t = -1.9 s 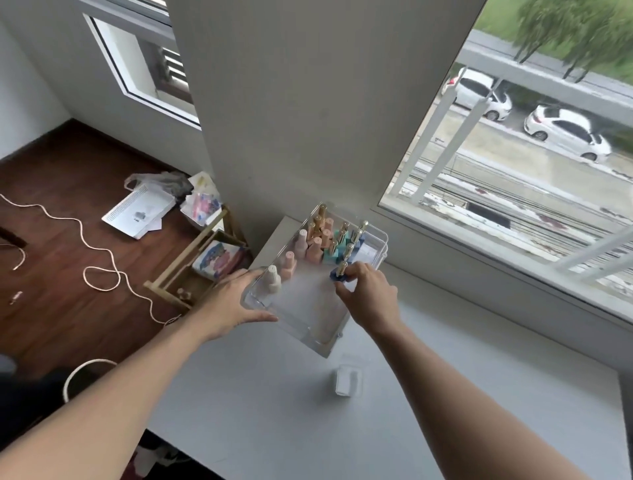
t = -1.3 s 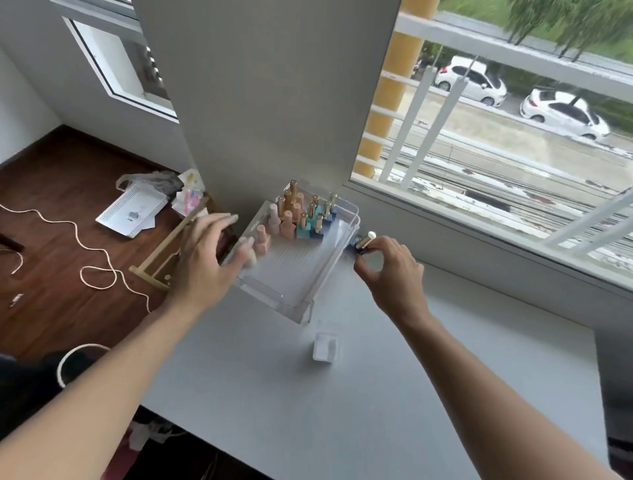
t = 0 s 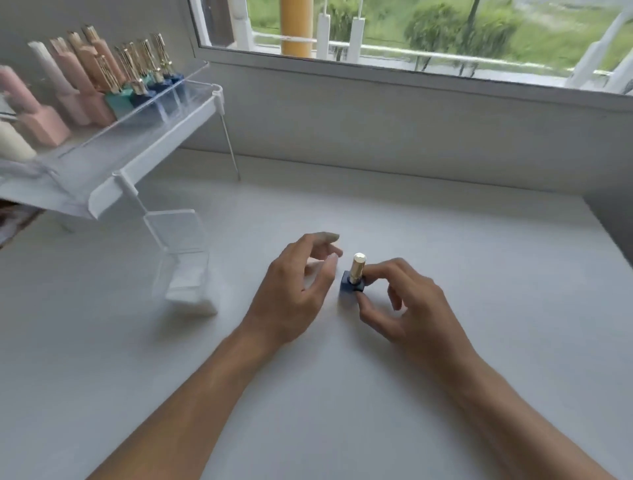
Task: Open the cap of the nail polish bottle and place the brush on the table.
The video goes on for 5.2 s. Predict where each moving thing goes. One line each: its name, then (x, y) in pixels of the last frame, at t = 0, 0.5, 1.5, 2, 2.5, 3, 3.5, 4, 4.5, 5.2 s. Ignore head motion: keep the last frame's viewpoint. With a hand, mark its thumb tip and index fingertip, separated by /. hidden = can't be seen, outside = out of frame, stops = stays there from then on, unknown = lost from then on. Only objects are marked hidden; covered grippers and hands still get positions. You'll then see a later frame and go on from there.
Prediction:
blue nail polish bottle: (351, 285) (351, 287) (350, 300) (350, 300) (349, 300) (347, 297) (348, 299) (342, 292) stops
gold nail polish cap with brush: (357, 267) (355, 271) (373, 297) (374, 306) (381, 305) (381, 306) (380, 296) (386, 295) (389, 294) (384, 293)
left hand: (328, 257)/(335, 241) (345, 299)/(348, 283) (350, 307)/(348, 296) (350, 310)/(347, 298) (349, 310)/(346, 298) (344, 307)/(346, 295) (346, 307)/(344, 294) (340, 300)/(339, 288) (337, 296)/(334, 285) (338, 302)/(335, 288)
right hand: (365, 299)/(363, 283) (363, 306)/(364, 283) (381, 302)/(381, 268) (387, 291)/(398, 291) (379, 302)/(392, 278) (375, 309)/(387, 277) (388, 295)/(383, 279) (395, 291)/(391, 280) (396, 291)/(394, 281) (397, 281)/(395, 293)

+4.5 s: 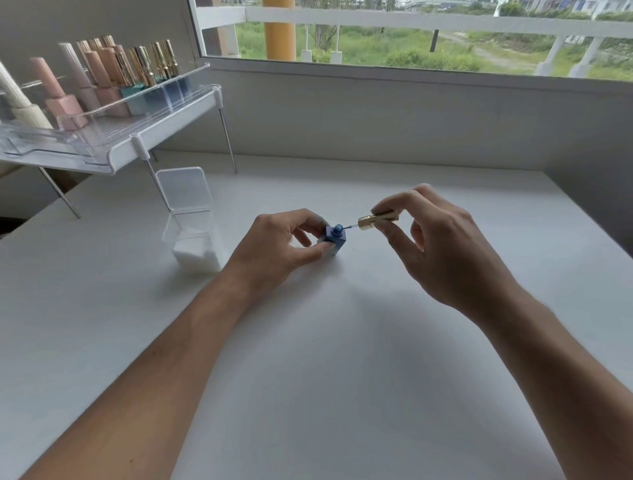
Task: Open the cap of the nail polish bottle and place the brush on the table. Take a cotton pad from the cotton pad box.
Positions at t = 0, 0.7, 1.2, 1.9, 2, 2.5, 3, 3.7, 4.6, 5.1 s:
gold nail polish cap with brush: (376, 220) (372, 229) (381, 231) (378, 243) (378, 243) (378, 246) (379, 251) stops
clear flip-lid cotton pad box: (195, 243) (195, 243) (195, 243) (195, 243) (195, 243) (192, 241) (223, 239) (213, 241) (211, 243) (215, 238)
left hand: (331, 244)/(328, 237) (333, 251)/(329, 240) (332, 251)/(324, 239) (299, 240)/(294, 235) (264, 237)/(253, 243) (233, 254)/(169, 248) (239, 260)/(206, 239) (237, 258)/(210, 215) (244, 255)/(214, 214) (243, 254)/(211, 216)
right hand: (383, 223)/(381, 217) (384, 221)/(384, 238) (388, 233)/(388, 229) (381, 241)/(384, 240) (381, 242)/(385, 240) (379, 248)/(384, 234) (379, 226)/(383, 213) (242, 223)/(242, 227) (242, 217)/(242, 220) (253, 222)/(260, 223)

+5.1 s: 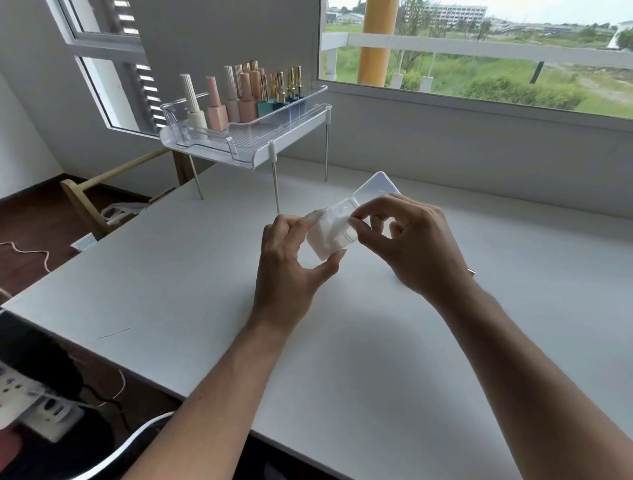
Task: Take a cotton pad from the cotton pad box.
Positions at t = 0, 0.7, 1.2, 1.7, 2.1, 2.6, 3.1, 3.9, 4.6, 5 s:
clear flip-lid cotton pad box: (332, 232) (336, 241) (335, 243) (331, 241) (330, 240) (330, 241) (329, 242) (332, 241) (336, 245) (334, 247)
left hand: (337, 250)/(318, 214) (346, 256)/(327, 216) (342, 258)/(328, 218) (337, 257)/(323, 218) (336, 257)/(323, 218) (336, 257)/(323, 221) (338, 257)/(325, 220) (336, 257)/(322, 221) (345, 261)/(329, 223) (352, 265)/(325, 231)
right hand: (356, 224)/(361, 226) (354, 225)/(356, 227) (359, 218)/(360, 221) (354, 213)/(355, 227) (351, 214)/(352, 231) (353, 212)/(352, 230) (349, 218)/(346, 232) (348, 217)/(339, 227) (350, 228)/(349, 231) (359, 221)/(356, 226)

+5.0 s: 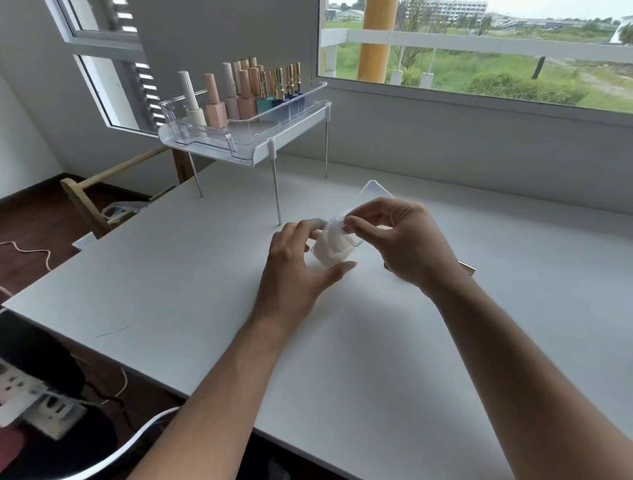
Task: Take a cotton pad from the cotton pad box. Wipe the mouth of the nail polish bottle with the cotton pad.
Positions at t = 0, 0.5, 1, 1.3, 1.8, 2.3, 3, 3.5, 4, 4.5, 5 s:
white cotton pad: (339, 230) (337, 227) (337, 226) (340, 219) (343, 214) (379, 201) (427, 224) (447, 241) (443, 257) (444, 266) (445, 260)
white cotton pad: hidden hidden (331, 228) (333, 224) (333, 223) (339, 207) (336, 218) stops
left hand: (353, 262)/(325, 228) (328, 219)/(327, 216) (326, 211)/(321, 214) (319, 210)/(317, 212) (320, 211)/(317, 214) (311, 214)/(309, 218) (311, 210)/(306, 200) (431, 237)/(425, 257) (424, 255)/(421, 247) (420, 259)/(417, 262) (420, 260)/(400, 236)
right hand: (359, 218)/(356, 223) (347, 216)/(345, 220) (350, 214)/(348, 219) (361, 210)/(358, 215) (359, 209)/(357, 220) (403, 195)/(398, 207) (454, 220)/(445, 232) (467, 249)/(458, 254) (471, 259)/(466, 257) (472, 269)/(470, 270) (461, 256)/(452, 254)

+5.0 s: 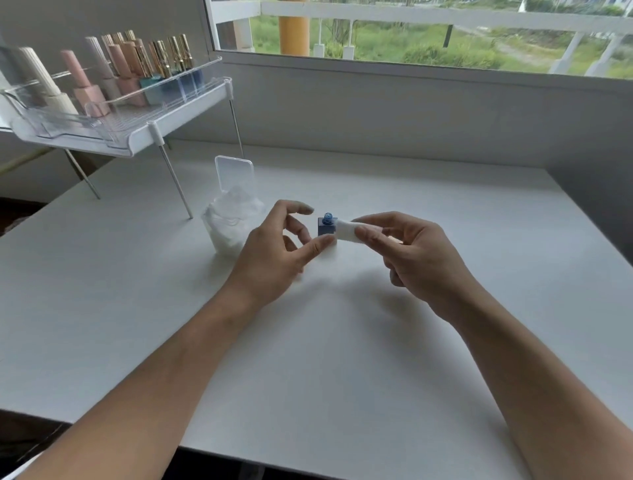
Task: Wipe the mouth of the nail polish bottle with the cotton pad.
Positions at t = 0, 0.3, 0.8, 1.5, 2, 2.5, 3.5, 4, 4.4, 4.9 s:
blue nail polish bottle: (327, 229) (328, 231) (338, 244) (339, 244) (338, 244) (339, 247) (343, 245) stops
white cotton pad: (351, 232) (364, 225) (358, 230) (356, 229) (358, 241) (346, 233) (347, 231) (348, 227) (345, 231) (356, 235)
left hand: (329, 236)/(310, 214) (334, 238)/(323, 223) (336, 250)/(334, 241) (340, 252)/(331, 246) (344, 254)/(329, 249) (336, 257)/(339, 239) (348, 255)/(340, 242) (338, 255)/(338, 244) (344, 254)/(336, 247) (349, 255)/(329, 251)
right hand: (365, 226)/(358, 225) (378, 221)/(370, 222) (358, 232)/(348, 227) (375, 233)/(360, 226) (368, 238)/(356, 237) (361, 233)/(350, 231) (364, 236)/(355, 237) (368, 228)/(362, 226) (365, 239)/(357, 235) (377, 232)/(369, 235)

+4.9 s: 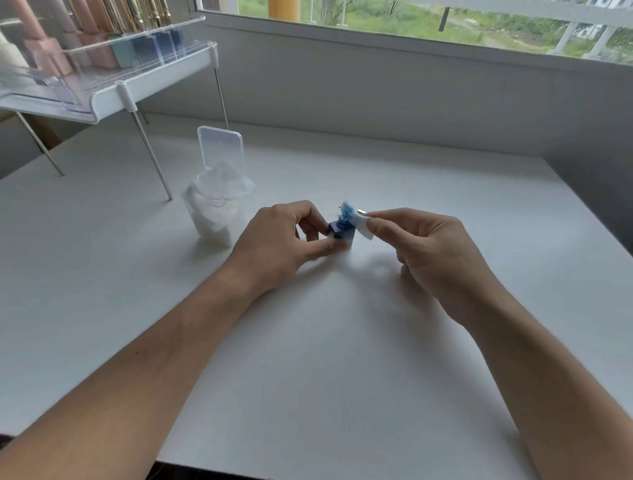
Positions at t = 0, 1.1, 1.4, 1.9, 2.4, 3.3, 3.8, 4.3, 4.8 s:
white cotton pad: (356, 220) (355, 218) (350, 207) (354, 219) (343, 210) (360, 207) (353, 210) (351, 211) (357, 217)
left hand: (348, 242)/(325, 237) (352, 247)/(338, 228) (344, 246)/(344, 227) (352, 242)/(332, 232) (332, 237)/(338, 226) (352, 247)/(336, 229) (354, 239)/(351, 233) (353, 246)/(349, 223) (358, 236)/(347, 222)
right hand: (380, 217)/(370, 220) (379, 220)/(369, 220) (373, 215)/(364, 210) (375, 226)/(365, 227) (367, 221)/(356, 218) (381, 209)/(372, 211) (373, 219)/(364, 221) (377, 220)/(367, 221) (374, 222)/(366, 227)

